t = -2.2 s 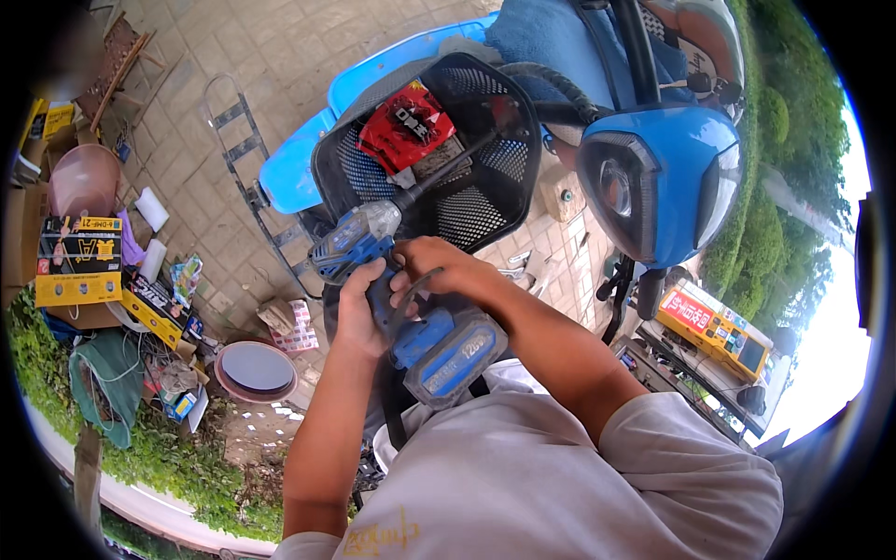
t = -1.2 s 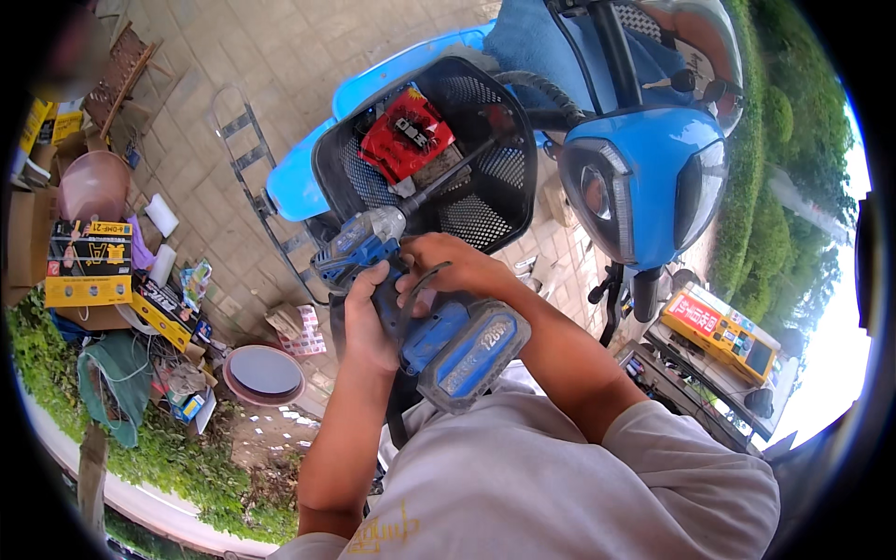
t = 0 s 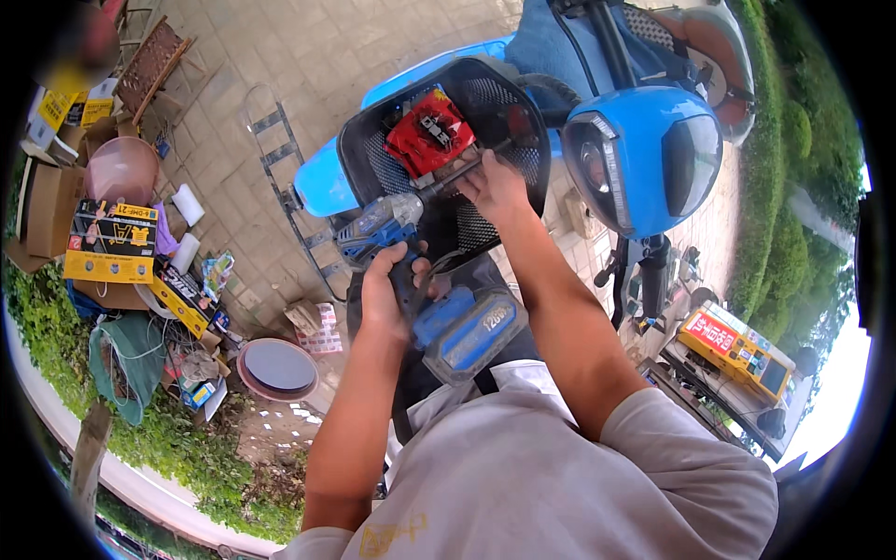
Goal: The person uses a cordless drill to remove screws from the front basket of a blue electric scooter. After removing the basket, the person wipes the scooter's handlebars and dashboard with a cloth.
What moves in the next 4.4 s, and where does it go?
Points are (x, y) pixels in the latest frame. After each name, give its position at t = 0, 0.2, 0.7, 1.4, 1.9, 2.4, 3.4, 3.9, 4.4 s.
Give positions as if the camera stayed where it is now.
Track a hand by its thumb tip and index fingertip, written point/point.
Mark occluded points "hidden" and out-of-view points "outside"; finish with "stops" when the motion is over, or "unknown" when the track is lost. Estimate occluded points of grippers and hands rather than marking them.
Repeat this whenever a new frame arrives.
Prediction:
blue cordless drill: (403, 273) (402, 268) (396, 257) (384, 256) (370, 271) (307, 366) (565, 332) (581, 272) (548, 261)
left hand: (401, 245)/(421, 245) (405, 256)/(419, 250) (407, 257)/(410, 252) (400, 261)/(399, 261) (391, 289)/(383, 276) (347, 375)/(328, 343) (456, 321)/(456, 284) (645, 75)/outside (617, 26)/outside
right hand: (488, 151)/(474, 151) (487, 151)/(472, 152) (489, 152)/(475, 154) (490, 135)/(471, 140) (471, 157)/(466, 163) (462, 202)/(461, 227) (529, 355)/(537, 319) (530, 283)/(539, 290) (523, 283)/(529, 286)

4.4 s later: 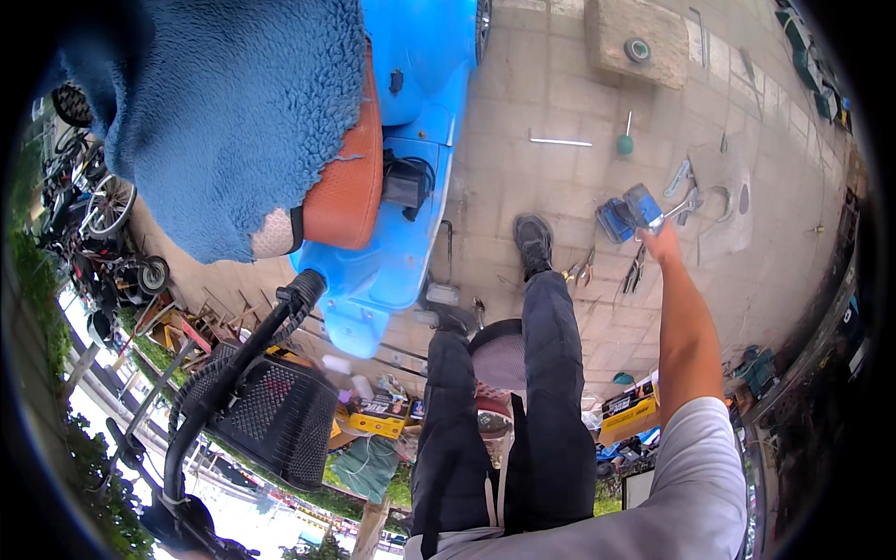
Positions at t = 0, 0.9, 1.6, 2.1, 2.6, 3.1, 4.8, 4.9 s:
blue cordless drill: (633, 213) (659, 193) stops
black battery charger with cord: (405, 183) (412, 231) outside hidden hidden outside hidden hidden
left hand: (151, 495)/(142, 485) (175, 543)/(173, 524) (227, 509)/(226, 490) (239, 535)/(240, 528) (252, 537)/(255, 528) (253, 516)/(258, 510) (278, 510)/(285, 493) (281, 510)/(288, 493)
right hand: (643, 237)/(661, 227) (421, 246)/(429, 212) outside unknown

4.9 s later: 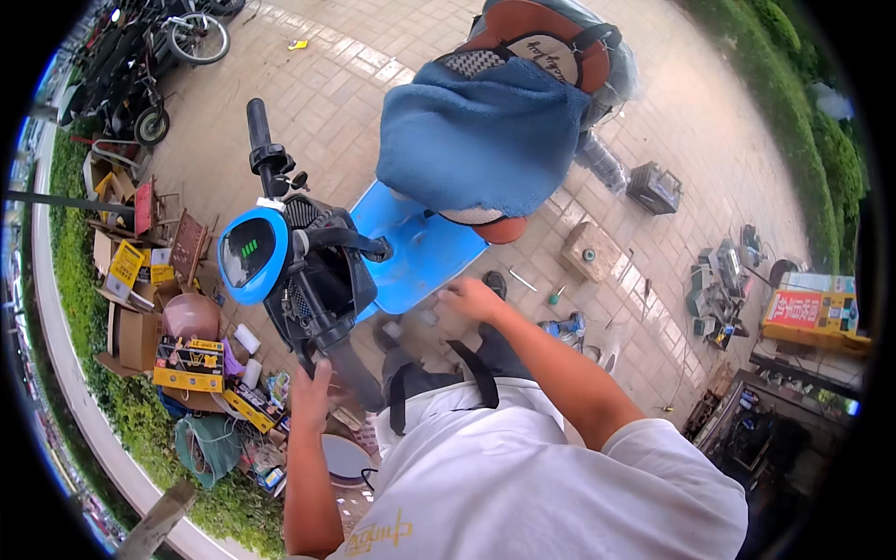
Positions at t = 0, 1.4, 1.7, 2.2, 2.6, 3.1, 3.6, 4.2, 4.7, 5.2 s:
gray cloth with wire tie: hidden hidden hidden (405, 199) (406, 229) (412, 251) (410, 231) (448, 242) (474, 226) (486, 236)
left hand: (323, 359)/(326, 354) (344, 385)/(340, 384) (344, 418)/(340, 416) (348, 431)/(344, 430) (354, 434)/(345, 427) (323, 389)/(322, 386) (454, 254)/(443, 256) (441, 265)/(422, 256) (439, 225)/(420, 225) (432, 229)/(396, 248)
right hand: (439, 295)/(444, 296) (385, 254)/(377, 227) (419, 243)/(425, 230) (424, 221)/(430, 212) (420, 235)/(421, 227) (439, 252)/(445, 263) (451, 247)/(445, 259) (440, 215)/(382, 216) (435, 221)/(438, 225) (444, 210)/(447, 222)

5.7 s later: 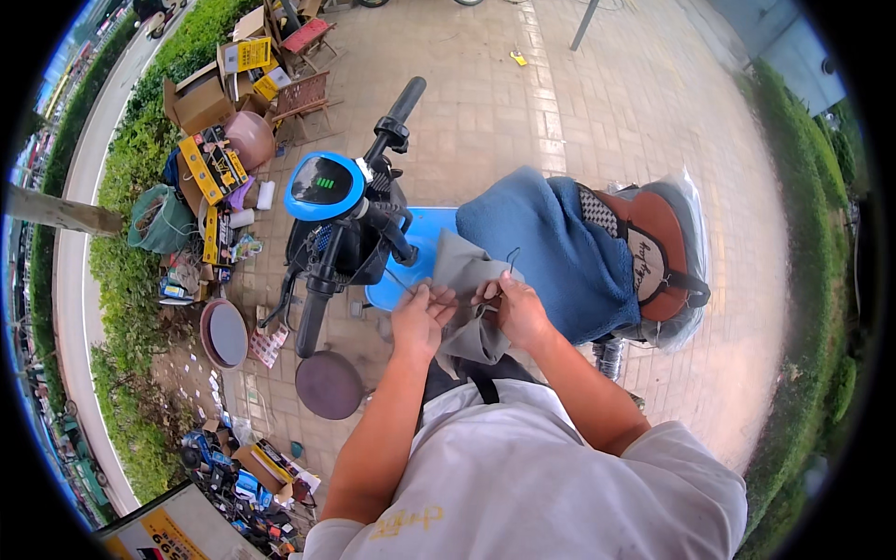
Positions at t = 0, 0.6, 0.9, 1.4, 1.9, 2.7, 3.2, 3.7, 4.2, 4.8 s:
gray cloth with wire tie: (469, 297) (451, 307) (470, 332) (468, 316) (449, 271) (452, 278) (434, 253) (432, 264) (437, 260) (445, 253)
left hand: (423, 288)/(429, 283) (467, 332)/(468, 326) (464, 327)/(466, 329) (435, 296)/(450, 299) (424, 292)/(423, 276) (393, 273)/(410, 273) (378, 244)/(394, 249) (385, 243)/(396, 245) (399, 228)/(394, 229) (384, 243)/(385, 247)
right hand: (503, 273)/(493, 294) (499, 252)/(492, 258) (505, 257)/(501, 259) (503, 234)/(490, 226) (477, 307)/(478, 314) (432, 229)/(429, 234) (413, 198)/(411, 201) (405, 189)/(400, 186) (402, 185)/(401, 184) (393, 184)/(397, 184)

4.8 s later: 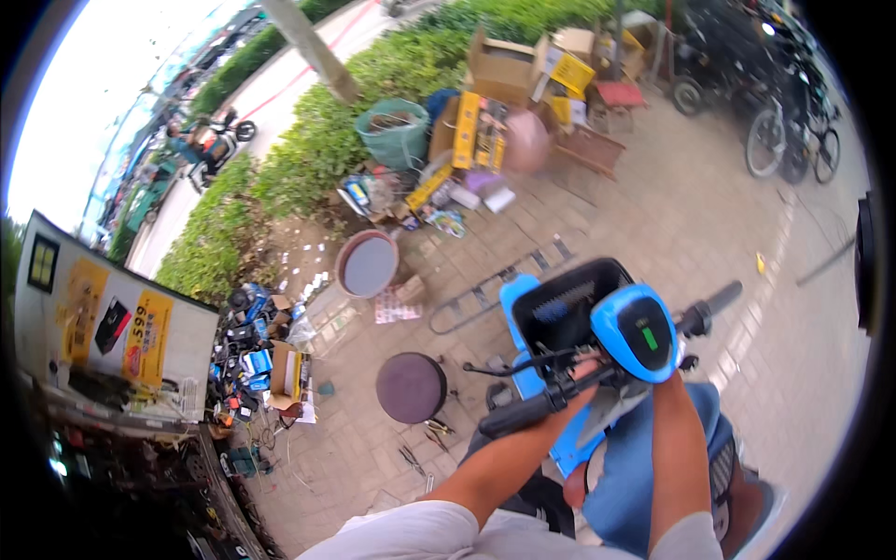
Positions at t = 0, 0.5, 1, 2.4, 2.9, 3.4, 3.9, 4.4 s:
gray cloth with wire tie: (610, 407) (603, 403) (597, 411) (592, 416) (603, 409) (603, 413) (598, 419) (585, 425)
left hand: (581, 364)/(578, 366) (576, 395)/(578, 395) (571, 405)/(569, 409) (575, 392)/(573, 380) (587, 389)/(582, 380) (587, 388)/(587, 382) (581, 395)/(581, 394) (569, 392)/(575, 382)
right hand: (625, 322)/(628, 324) (647, 368)/(637, 371) (587, 415)/(598, 394) (636, 365)/(633, 373) (632, 334)/(633, 336) (663, 354)/(658, 354) (633, 407)/(640, 404) (627, 402)/(632, 406)

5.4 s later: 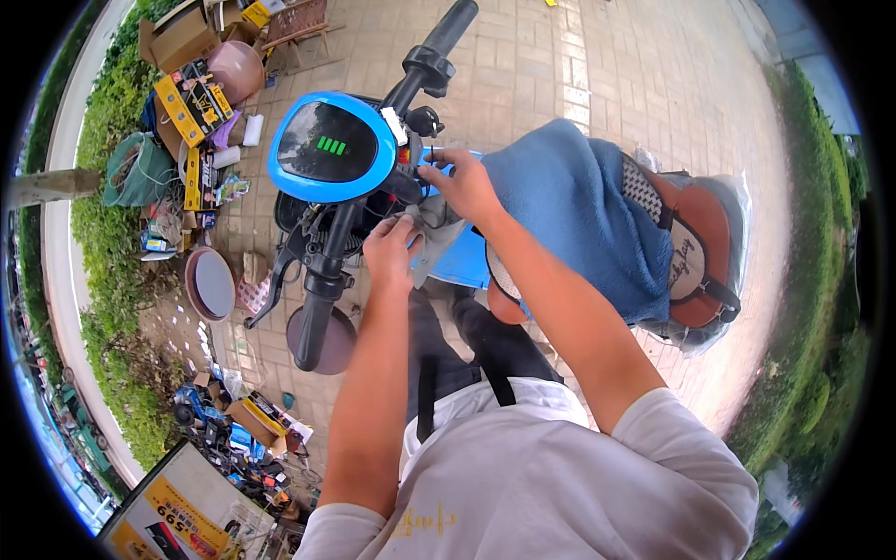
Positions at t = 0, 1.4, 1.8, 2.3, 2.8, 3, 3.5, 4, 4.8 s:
left hand: (407, 216)/(408, 216) (392, 208)/(394, 204) (395, 202)/(392, 202) (404, 210)/(401, 198) (413, 207)/(411, 195) (412, 209)/(414, 197) (385, 213)/(395, 206) (368, 213)/(379, 218) (360, 234)/(376, 248)
right hand: (426, 171)/(437, 156) (421, 168)/(416, 173) (422, 167)/(425, 174) (429, 186)/(425, 176) (426, 173)/(411, 170) (426, 177)/(411, 173) (466, 166)/(452, 176) (460, 135)/(448, 146) (458, 130)/(442, 142)

